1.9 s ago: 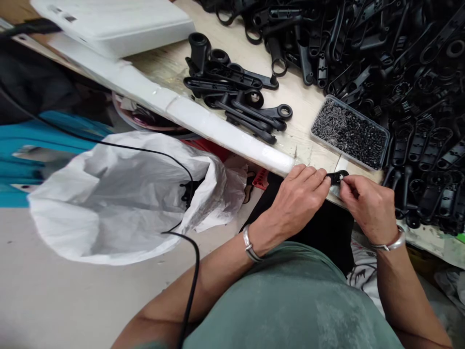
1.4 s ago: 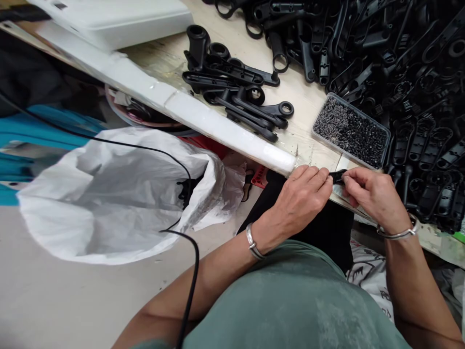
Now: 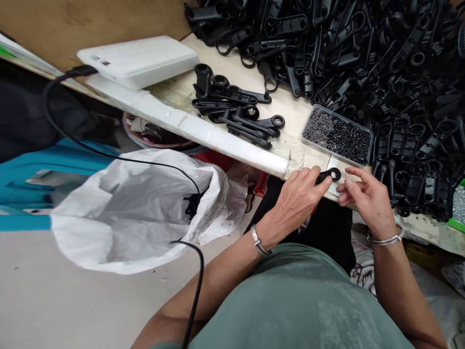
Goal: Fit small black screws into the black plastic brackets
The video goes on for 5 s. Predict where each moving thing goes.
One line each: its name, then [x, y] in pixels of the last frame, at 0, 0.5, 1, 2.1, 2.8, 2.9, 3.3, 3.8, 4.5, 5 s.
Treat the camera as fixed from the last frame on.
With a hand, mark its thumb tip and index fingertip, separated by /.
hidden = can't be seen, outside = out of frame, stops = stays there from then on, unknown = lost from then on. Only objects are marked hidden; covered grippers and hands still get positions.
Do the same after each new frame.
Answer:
black plastic bracket: [323, 176] [335, 177] [338, 179] hidden hidden hidden hidden hidden hidden hidden
black plastic bracket: hidden hidden hidden hidden hidden hidden hidden [280, 96] [326, 167] [325, 174]
black plastic bracket: [263, 123] [263, 123] [263, 123] [263, 123] [263, 123] [263, 123] [282, 137] [275, 141] stops
left hand: [254, 187]/[259, 179] [256, 189]/[270, 180] [252, 190]/[263, 183] [209, 166]/[217, 159] [195, 135]/[196, 127] [196, 135]/[196, 127] [210, 142]/[212, 144] [212, 101]/[216, 100] [269, 169]/[269, 160] [256, 178]/[266, 168]

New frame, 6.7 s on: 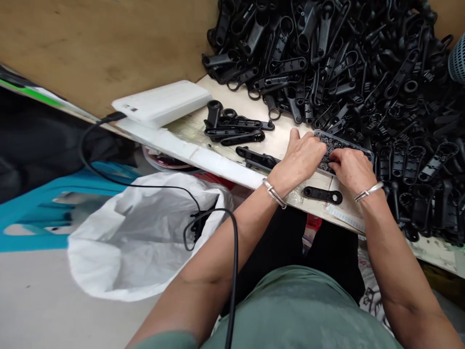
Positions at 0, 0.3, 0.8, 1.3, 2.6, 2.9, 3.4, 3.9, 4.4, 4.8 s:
small black screw: hidden hidden [349, 167] [346, 171] [349, 171] [351, 179] [351, 177] [334, 159] [355, 188] [355, 191]
left hand: [247, 152]/[248, 164] [244, 151]/[246, 164] [244, 154]/[247, 165] [237, 155]/[240, 164] [258, 154]/[260, 151] [273, 169]/[262, 161] [271, 175]/[272, 174] [271, 174]/[257, 167] [281, 190]/[267, 184] [286, 194]/[269, 188]
right hand: [264, 165]/[261, 163] [269, 159]/[264, 163] [280, 168]/[279, 164] [281, 173]/[279, 171] [280, 173]/[279, 169] [283, 176]/[284, 174] [275, 170]/[277, 170] [266, 158]/[261, 157] [279, 192]/[281, 188] [278, 193]/[281, 189]

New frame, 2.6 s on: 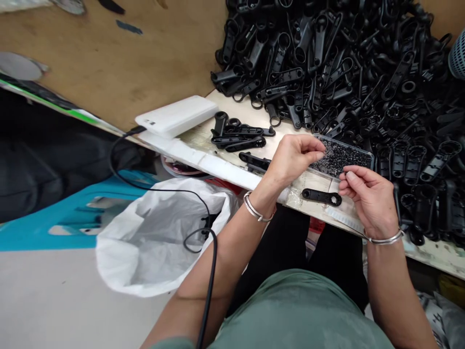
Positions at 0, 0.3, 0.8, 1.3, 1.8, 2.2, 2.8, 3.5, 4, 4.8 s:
small black screw: [344, 171] [344, 178] [344, 176] [331, 159] [347, 187] [345, 189] [340, 190] [336, 191] [337, 191] [331, 203]
left hand: [254, 157]/[256, 153] [267, 171]/[256, 163] [266, 177]/[266, 175] [264, 175]/[251, 169] [273, 190]/[260, 185] [277, 194]/[262, 189] [272, 194]/[261, 192] [274, 196]/[260, 195] [269, 196]/[268, 193] [249, 206]/[251, 208]
right hand: [276, 174]/[276, 170] [276, 176]/[279, 175] [269, 172]/[272, 172] [263, 161]/[259, 159] [273, 193]/[276, 189] [272, 194]/[275, 190] [269, 194]/[272, 190] [266, 196]/[270, 192] [273, 193]/[274, 193] [274, 206]/[271, 208]

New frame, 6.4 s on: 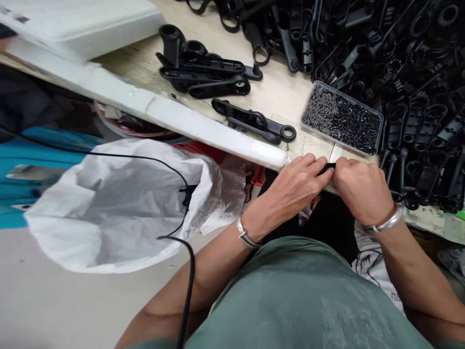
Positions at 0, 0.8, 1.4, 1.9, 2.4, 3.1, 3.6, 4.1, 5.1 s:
black plastic bracket: [327, 168] [338, 173] [337, 172] [357, 180] [361, 193] hidden hidden hidden hidden
black plastic bracket: [270, 127] [270, 127] [270, 127] [270, 127] [270, 127] [270, 127] [300, 122] [297, 117] [349, 166]
left hand: [255, 183]/[258, 178] [251, 177]/[262, 172] [252, 180]/[264, 173] [250, 181]/[271, 167] [260, 191]/[284, 179] [196, 141]/[201, 136] [212, 130]/[217, 128] [192, 121]/[206, 123] [243, 163]/[248, 163]
right hand: [275, 171]/[270, 174] [286, 173]/[283, 163] [279, 173]/[280, 160] [282, 171]/[281, 159] [275, 171]/[278, 148] [406, 164]/[414, 141] unknown

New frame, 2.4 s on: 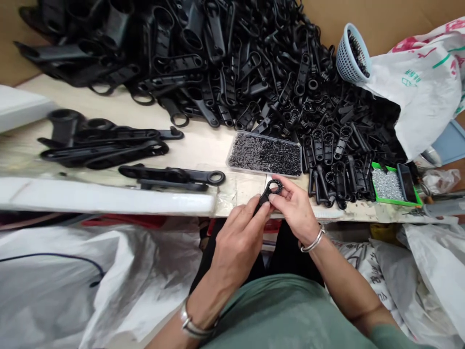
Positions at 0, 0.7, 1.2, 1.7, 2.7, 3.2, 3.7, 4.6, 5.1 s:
black plastic bracket: [190, 176] [190, 176] [197, 158] [190, 156] [241, 179] [239, 172] stops
left hand: [196, 218]/[208, 202] [110, 193]/[118, 187] [133, 178]/[142, 174] [108, 175]/[129, 171] [173, 197]/[181, 196] [166, 181]/[175, 191] [178, 157]/[185, 166] [185, 159]/[191, 156] [185, 171]/[174, 165]
right hand: [199, 198]/[202, 177] [297, 163]/[295, 147] unknown

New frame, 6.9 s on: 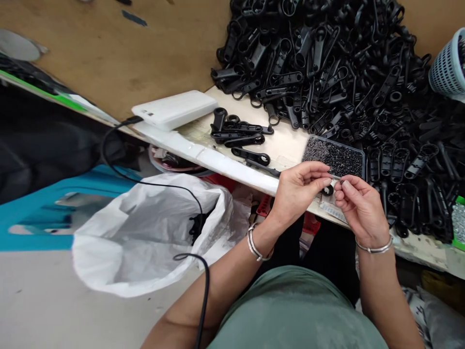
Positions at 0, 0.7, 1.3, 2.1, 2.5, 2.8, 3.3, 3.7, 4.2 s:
black plastic bracket: [322, 190] hidden hidden [311, 192] [307, 193] [304, 189] [302, 187] [308, 188] [309, 188]
small black screw: [339, 178] [334, 181] [330, 187] [327, 195] [315, 193] hidden hidden hidden hidden
left hand: [266, 182]/[259, 171] [269, 187]/[259, 176] [268, 193]/[260, 185] [243, 193]/[245, 196] [245, 198]/[247, 199] [244, 197]/[247, 199] stops
right hand: [274, 184]/[273, 181] [268, 187]/[272, 185] [268, 193]/[266, 190] [273, 199]/[269, 200] [264, 199]/[261, 201] [260, 199]/[258, 201] [262, 198]/[262, 205] stops

